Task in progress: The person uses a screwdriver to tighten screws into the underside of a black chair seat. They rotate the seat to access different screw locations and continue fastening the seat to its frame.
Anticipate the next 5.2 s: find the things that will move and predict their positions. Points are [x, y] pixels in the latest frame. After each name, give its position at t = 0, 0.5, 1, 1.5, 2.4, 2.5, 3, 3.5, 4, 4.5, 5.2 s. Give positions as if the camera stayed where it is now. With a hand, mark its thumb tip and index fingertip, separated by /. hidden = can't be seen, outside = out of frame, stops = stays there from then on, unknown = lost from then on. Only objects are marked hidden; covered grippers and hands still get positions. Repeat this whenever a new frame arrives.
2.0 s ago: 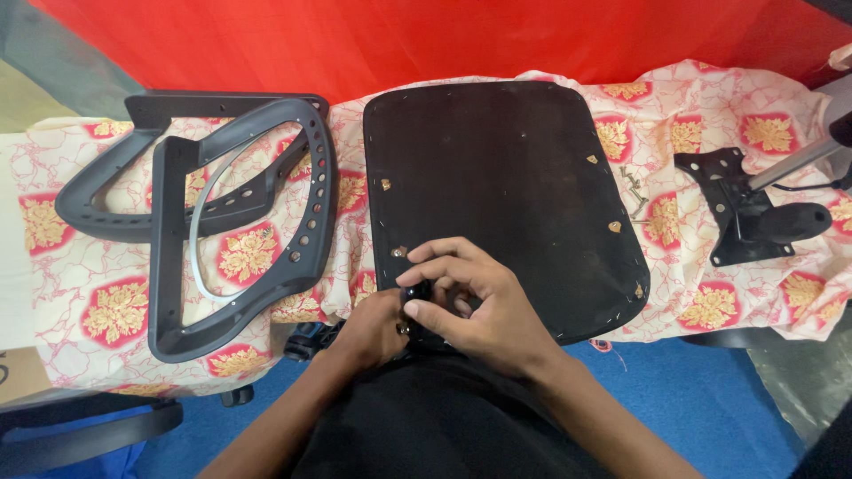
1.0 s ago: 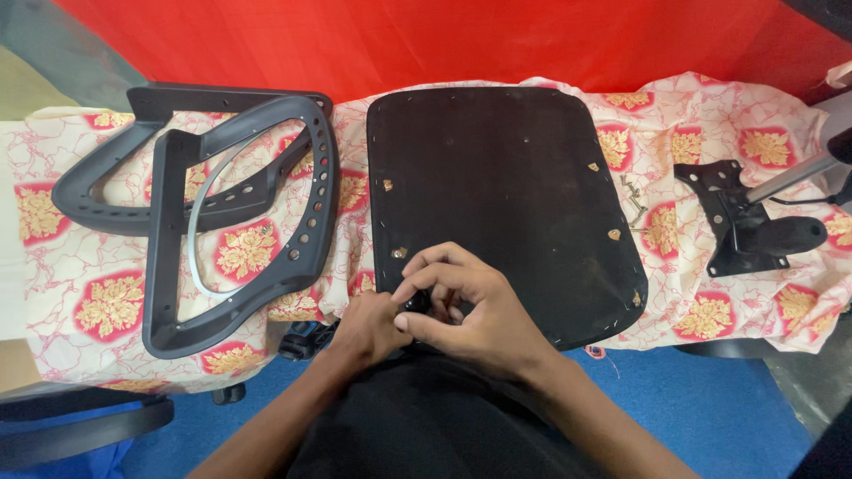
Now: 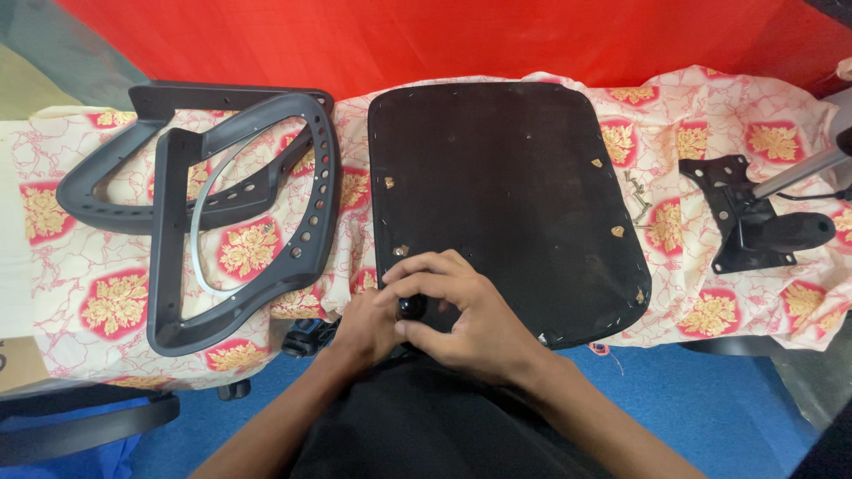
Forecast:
left hand: [409, 328]/[407, 317] [406, 327]/[413, 315] [417, 332]/[405, 321] [411, 334]/[404, 328] [401, 333]/[405, 325] [400, 332]/[405, 325] [413, 337]/[402, 332] [393, 334]/[388, 332] [419, 338]/[415, 324] [399, 331]/[396, 326] [406, 337]/[394, 333]
right hand: [402, 334]/[383, 300] [410, 325]/[383, 287] [407, 318]/[383, 287] [411, 311]/[386, 289] [410, 316]/[396, 283] [420, 313]/[398, 280] [418, 325]/[396, 291] [401, 340]/[386, 293] [398, 324]/[387, 271] [398, 337]/[393, 281] [408, 331]/[408, 292]

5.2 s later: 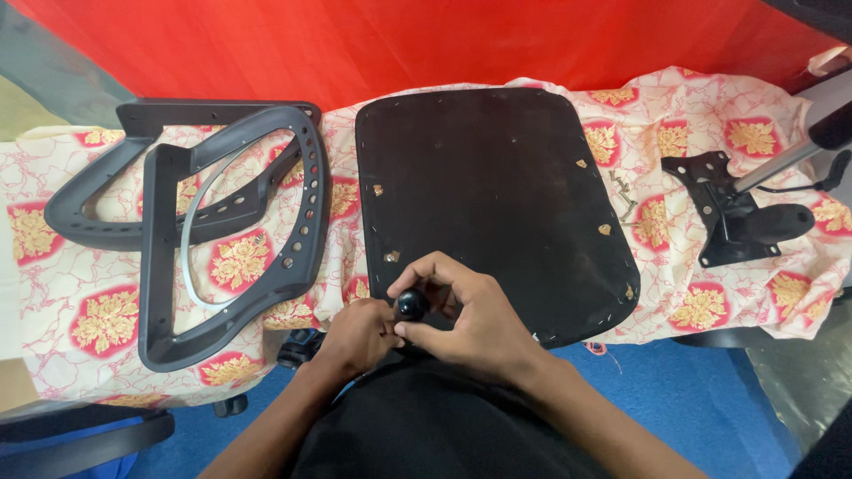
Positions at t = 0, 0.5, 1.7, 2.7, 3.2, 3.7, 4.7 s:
black-handled screwdriver: [410, 306] [419, 310] [409, 318] [406, 314] [427, 293] [457, 273] [491, 275]
left hand: [399, 340]/[387, 337] [400, 331]/[386, 333] [399, 338]/[397, 324] [396, 326]/[393, 305] [407, 326]/[395, 318] [416, 316]/[395, 333] [459, 264]/[455, 298]
right hand: [398, 332]/[397, 293] [401, 338]/[388, 297] [414, 333]/[394, 308] [409, 338]/[384, 306] [431, 315]/[412, 283] [445, 292]/[444, 261] [469, 283]/[472, 280]

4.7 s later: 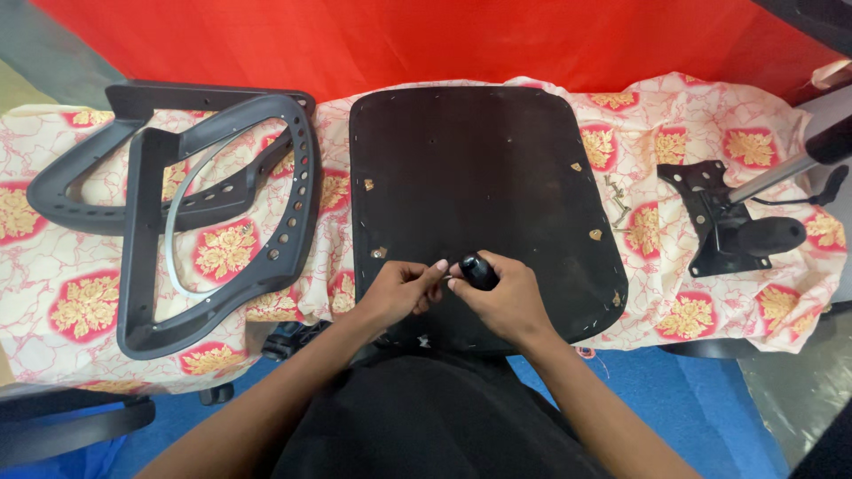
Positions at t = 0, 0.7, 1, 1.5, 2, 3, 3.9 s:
black-handled screwdriver: [475, 273] [598, 274] [610, 265] [541, 184] [452, 215] [447, 219] hidden
small metal screw: [446, 277] [584, 222] hidden hidden hidden hidden hidden
left hand: [445, 260]/[441, 295] [413, 273]/[365, 239] [409, 275]/[353, 243] [378, 256]/[361, 260] [376, 258]/[366, 266] [376, 264]/[378, 264] [355, 269]/[358, 268]
right hand: [452, 281]/[456, 277] [591, 229]/[594, 231] [615, 223]/[619, 227] [526, 176]/[534, 159] [456, 208]/[455, 198] [448, 220]/[445, 207] [391, 236]/[388, 229]

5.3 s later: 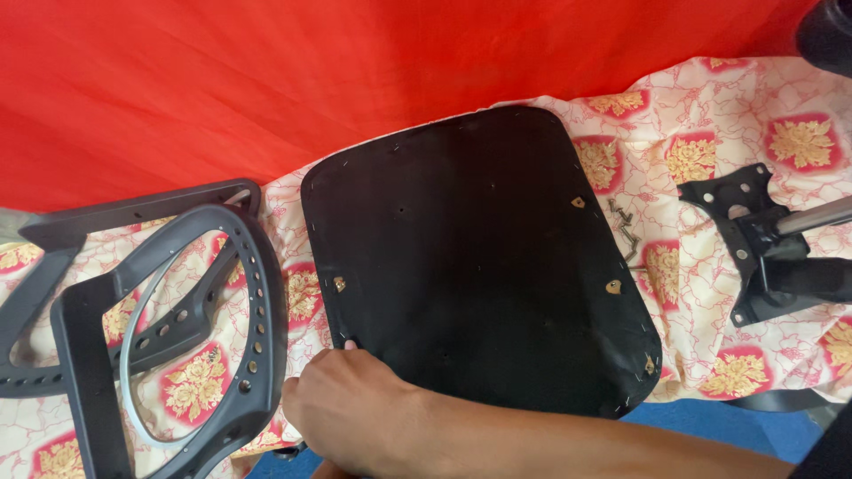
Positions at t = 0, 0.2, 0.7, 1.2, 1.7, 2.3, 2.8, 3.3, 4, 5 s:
left hand: [385, 390]/[384, 370] [375, 393]/[376, 373] [352, 376]/[355, 357] [358, 370]/[364, 351] [361, 373]/[367, 353] [358, 375]/[366, 354] [367, 384]/[370, 352] [369, 400]/[375, 368] [370, 384]/[373, 355] [377, 373]/[380, 346]
right hand: [320, 423]/[316, 399] [334, 424]/[320, 398] [333, 413]/[315, 389] [329, 390]/[315, 373] [328, 389]/[309, 377] [353, 387]/[327, 372] [332, 387]/[310, 341] [325, 382]/[307, 336] [329, 401]/[300, 382] [326, 400]/[296, 374]

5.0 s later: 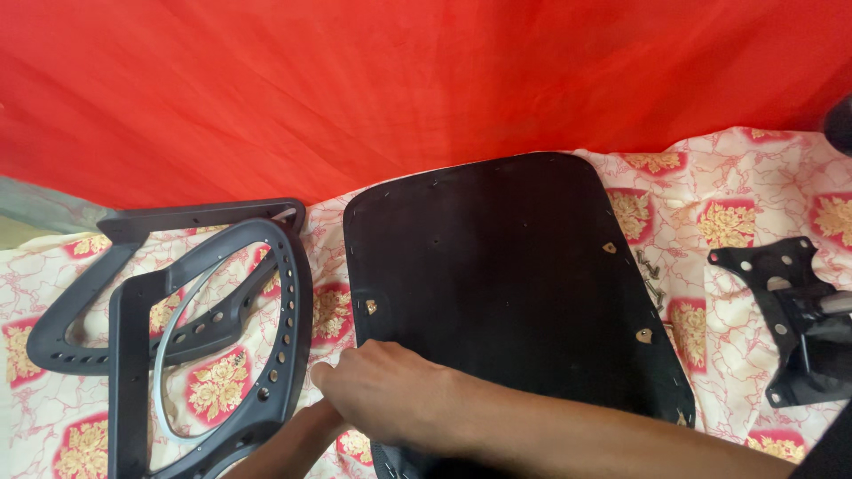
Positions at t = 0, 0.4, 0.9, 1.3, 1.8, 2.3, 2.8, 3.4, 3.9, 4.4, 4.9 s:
left hand: [399, 395]/[405, 368] [399, 395]/[404, 370] [399, 394]/[406, 369] [399, 394]/[406, 371] [404, 398]/[409, 370] [406, 400]/[406, 361] [390, 377]/[384, 366] [391, 378]/[387, 355] [386, 373]/[380, 366] [379, 365]/[377, 365] [380, 363]/[376, 369]
right hand: [360, 409]/[333, 380] [357, 411]/[338, 371] [354, 413]/[332, 375] [355, 398]/[347, 360] [363, 385]/[366, 347] [365, 389]/[364, 354] [360, 384]/[345, 351] [352, 390]/[328, 365] [367, 390]/[352, 374] [323, 400]/[316, 364] [329, 383]/[319, 336]

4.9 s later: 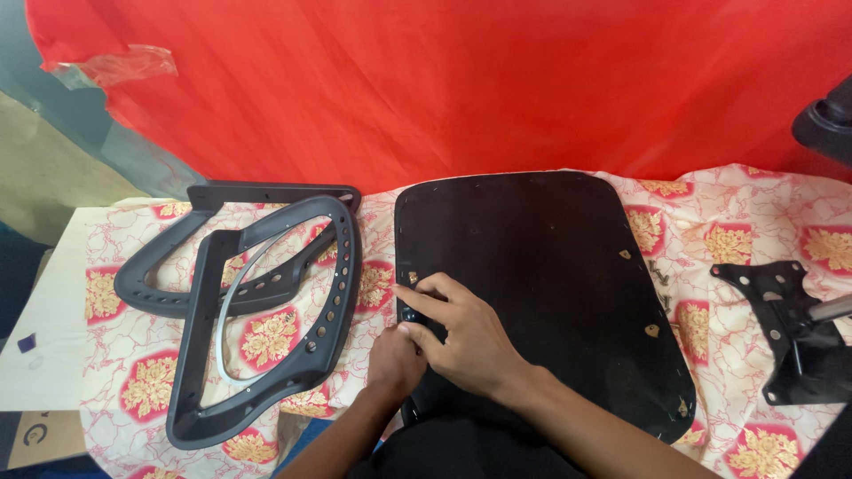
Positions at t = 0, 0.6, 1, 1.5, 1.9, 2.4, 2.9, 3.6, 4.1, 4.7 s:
left hand: [422, 347]/[416, 353] [425, 347]/[416, 344] [428, 350]/[420, 346] [430, 353]/[420, 348] [428, 350]/[418, 343] [431, 350]/[424, 347] [434, 344]/[431, 328] [431, 347]/[425, 341] [431, 349]/[423, 344] [428, 351]/[422, 347]
right hand: [405, 331]/[396, 292] [409, 323]/[396, 306] [404, 324]/[394, 312] [399, 334]/[395, 314] [410, 322]/[393, 296] [404, 329]/[390, 311] [398, 338]/[387, 324] [407, 327]/[392, 319] [398, 337]/[398, 320] [403, 331]/[405, 315]

